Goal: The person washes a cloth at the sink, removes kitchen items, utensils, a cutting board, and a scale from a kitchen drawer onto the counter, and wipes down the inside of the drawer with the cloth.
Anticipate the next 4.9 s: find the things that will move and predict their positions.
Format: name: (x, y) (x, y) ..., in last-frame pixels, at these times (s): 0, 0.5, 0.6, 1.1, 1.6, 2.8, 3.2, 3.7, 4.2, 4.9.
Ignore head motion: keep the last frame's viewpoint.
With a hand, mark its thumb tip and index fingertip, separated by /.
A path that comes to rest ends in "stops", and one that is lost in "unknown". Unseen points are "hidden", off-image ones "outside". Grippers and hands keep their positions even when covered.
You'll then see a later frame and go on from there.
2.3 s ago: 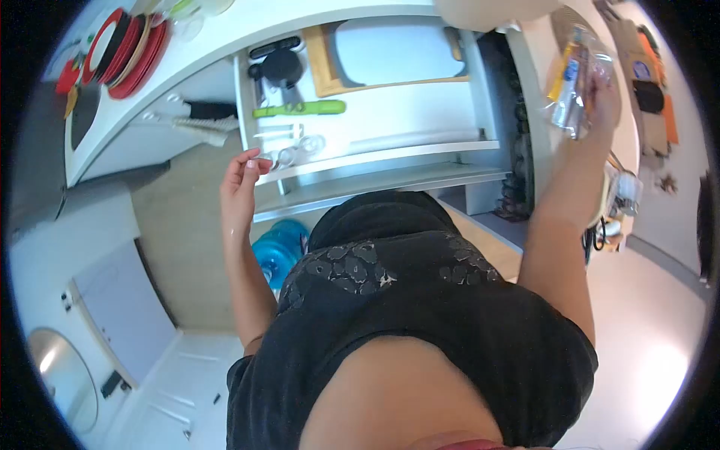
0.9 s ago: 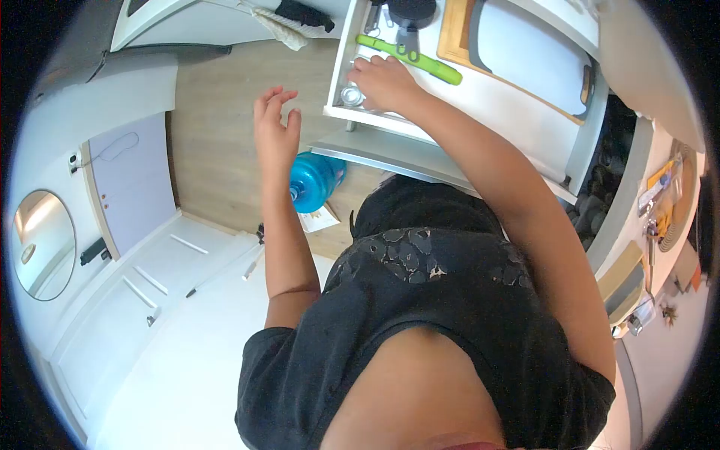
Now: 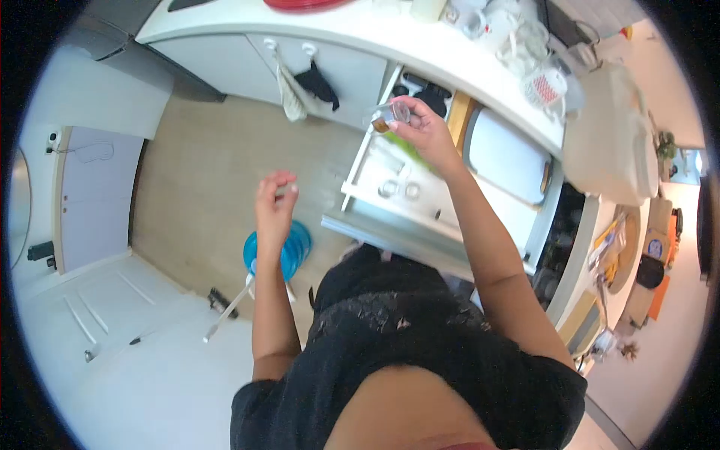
small glass jar with brown label: (390, 116) (441, 20) (456, 15) (491, 59) (480, 70) hidden hidden (433, 32) stops
small clear glass jar: (412, 191) (412, 191) (412, 191) (412, 191) (412, 191) (409, 190) (454, 166) (469, 58) (473, 54) (477, 49)
small glass jar with brown label: (387, 189) (387, 189) (387, 189) (387, 189) (387, 189) (386, 182) (398, 186) (393, 21) (401, 20) (411, 20)
tall clear glass shaker bottle: (386, 159) (386, 159) (386, 159) (386, 159) (386, 159) (386, 159) (386, 159) (386, 159) (386, 159) (417, 35)
left hand: (294, 188)/(293, 179) (298, 171)/(298, 163) (308, 146)/(308, 136) (410, 58)/(424, 42) (268, 60)/(268, 50) (374, 181)/(393, 170) (386, 191)/(406, 185) (398, 27)/(393, 9) (420, 29)/(416, 10) (328, 105)/(330, 95)
right hand: (392, 125)/(391, 101) (434, 20)/(447, 17) (460, 14)/(460, 14) (510, 64)/(499, 61) (502, 75)/(488, 68) (415, 204)/(406, 182) (450, 169)/(463, 158) (472, 57)/(484, 45) (438, 129)/(443, 119) (419, 57)/(415, 36)

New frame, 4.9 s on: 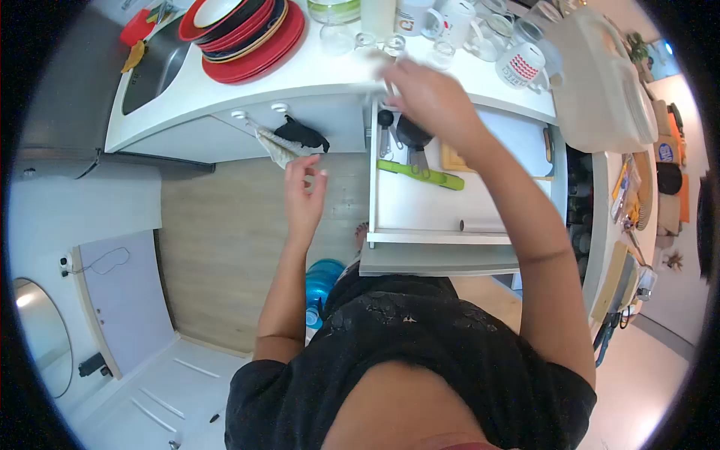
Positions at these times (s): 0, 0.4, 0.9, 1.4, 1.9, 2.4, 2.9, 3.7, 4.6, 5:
tall clear glass shaker bottle: (385, 74) (325, 48) (331, 44) (337, 41) stops
green adjustable measuring spoon: (421, 174) (421, 174) (421, 174) (436, 199) (427, 173) (461, 72) stops
black nested measuring cups: (412, 132) (412, 132) (412, 132) (412, 132) (412, 132) (412, 132) (415, 128) (421, 138) (297, 79) (306, 60)
left hand: (325, 175)/(322, 164) (281, 209)/(276, 201) (362, 186)/(360, 173) (401, 190)/(398, 178) (334, 134)/(387, 120) (343, 163)/(361, 162) (432, 158)/(400, 152) (439, 162)/(438, 165) (295, 100)/(278, 88) (299, 73)/(280, 59)
right hand: (397, 101)/(385, 78) (334, 45)/(322, 35) (420, 142)/(423, 136) (461, 208)/(461, 197) (459, 183)/(451, 165) (491, 84)/(480, 65) (480, 110)/(479, 93) (469, 173)/(468, 164) (384, 138)/(396, 118) (392, 141)/(397, 133)

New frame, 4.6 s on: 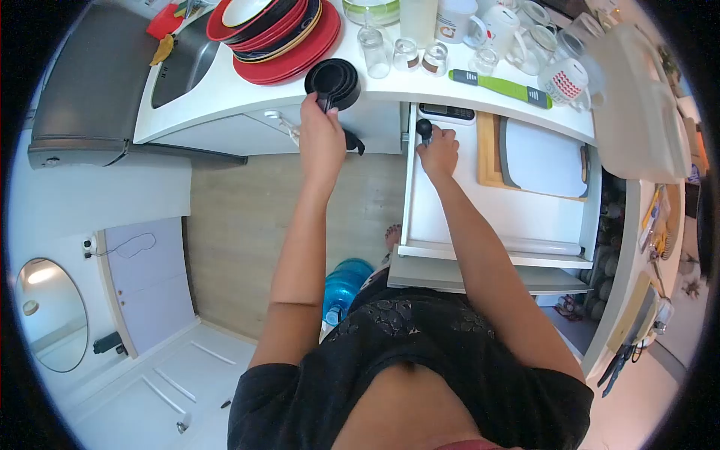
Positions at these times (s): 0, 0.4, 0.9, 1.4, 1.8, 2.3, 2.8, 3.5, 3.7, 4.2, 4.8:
black nested measuring cups: (333, 84) (343, 64) stops
black measuring spoon set: (425, 132) (427, 143) (425, 91) (421, 82) (430, 79) stops
wooden tray with white cutting board: (536, 156) (536, 156) (536, 156) (536, 156) (536, 156) (536, 156) (535, 161) (543, 159) (553, 188) (571, 282) (574, 289)
white kitchen drawer: (498, 193) (498, 193) (498, 193) (498, 193) (498, 193) (498, 193) (498, 193) (498, 193) (498, 193) (510, 212) (518, 227)
left hand: (332, 109)/(314, 95) (336, 80)/(315, 64) (339, 76)/(310, 55) (411, 98)/(416, 81) (415, 85)/(416, 68) (424, 89)/(429, 72) (440, 86)/(432, 63) (446, 93)/(443, 64) (476, 204)/(467, 196) (468, 260)/(460, 253) (530, 272)/(529, 256)
right hand: (421, 148)/(435, 128) (430, 152)/(435, 143) (441, 98)/(439, 83) (437, 90)/(428, 75) (450, 118)/(452, 106) (561, 191)/(558, 193) (561, 174)/(553, 183) (564, 175)/(560, 172) (575, 213)/(575, 209) (589, 305)/(591, 294) (589, 333)/(587, 312)

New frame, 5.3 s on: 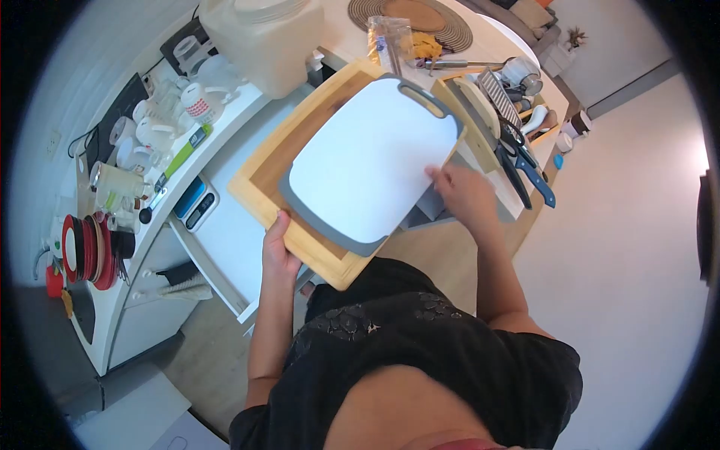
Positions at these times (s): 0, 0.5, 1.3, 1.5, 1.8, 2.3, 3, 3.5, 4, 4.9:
wooden tray with white cutting board: (354, 169) (347, 170) (351, 170) (353, 170) (354, 167) (354, 170) (356, 170) (355, 169) (352, 169) (287, 62)
multicolored rag cloth: (425, 46) (420, 43) (362, 141) (347, 151) (345, 137) (340, 161) (342, 147) (333, 219) (433, 27) (431, 50)
left hand: (282, 211)/(291, 199) (281, 214)/(290, 207) (299, 210)/(286, 202) (303, 208)/(283, 198) (303, 207)/(282, 198) (303, 210)/(283, 200) (302, 210)/(284, 201) (303, 212)/(285, 203) (295, 212)/(287, 203) (180, 88)/(192, 84)
right hand: (429, 171)/(445, 181) (424, 42)/(429, 43) (368, 154)/(357, 130) (359, 161)/(344, 149) (348, 140)/(349, 136) (355, 162)/(347, 156) (354, 160)/(350, 151) (345, 232)/(342, 221) (420, 22)/(454, 24) (363, 39)/(358, 29)

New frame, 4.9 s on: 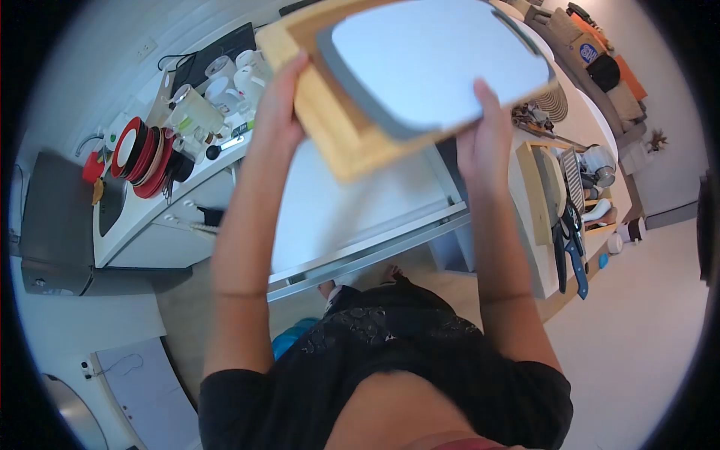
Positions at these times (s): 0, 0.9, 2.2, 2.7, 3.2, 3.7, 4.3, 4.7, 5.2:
wooden tray with white cutting board: (411, 77) hidden (364, 10) stops
multicolored rag cloth: (531, 117) (531, 117) (531, 117) (531, 117) (531, 117) (531, 117) (523, 107) (517, 68) (385, 151)
roll of plastic wrap: (394, 228) (394, 228) (388, 229) (480, 102) (461, 93) (450, 75) stops
blue and white kitchen scale: (266, 163) (266, 163) (266, 163) (266, 163) (266, 163) (266, 163) (264, 158) (263, 163) (247, 225)
left hand: (305, 56)/(315, 57) (260, 38)/(281, 38) (298, 268)/(292, 272) (292, 257)/(290, 254) (276, 210)/(279, 212) (252, 181)/(261, 187) (254, 168)/(253, 165) (255, 177)/(258, 176) (244, 248)/(246, 244)
right hand: (481, 85)/(478, 72) (452, 53)/(432, 60) (411, 224)/(415, 211) (504, 145)/(511, 123) (448, 64)/(457, 52) (496, 78)/(501, 79) (529, 106)/(538, 106) (542, 76)/(542, 68) (402, 125)/(394, 124)

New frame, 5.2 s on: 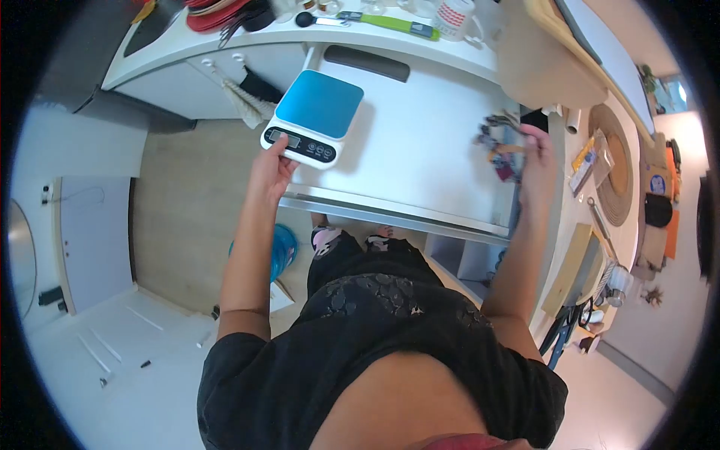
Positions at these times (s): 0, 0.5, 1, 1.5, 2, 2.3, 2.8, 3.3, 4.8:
multicolored rag cloth: (503, 146) (272, 102) (182, 137) (164, 125) (177, 107) (220, 192) (306, 147) (375, 163) (327, 130)
blue and white kitchen scale: (314, 117) (270, 165) (190, 159) (158, 178) (159, 171) (145, 145) (152, 57) (175, 31) (172, 34)
left hand: (284, 136)/(288, 133) (256, 179)/(258, 168) (190, 182)/(194, 170) (167, 190)/(171, 178) (172, 184)/(175, 171) (152, 173)/(156, 163) (144, 76)/(148, 72) (165, 52)/(175, 52) (267, 132)/(265, 131)
right hand: (531, 137)/(524, 129) (274, 137)/(269, 111) (198, 164)/(189, 148) (196, 135)/(175, 129) (198, 147)/(175, 140) (240, 184)/(225, 187) (329, 148)/(321, 137) (390, 150)/(391, 146) (327, 108)/(315, 86)

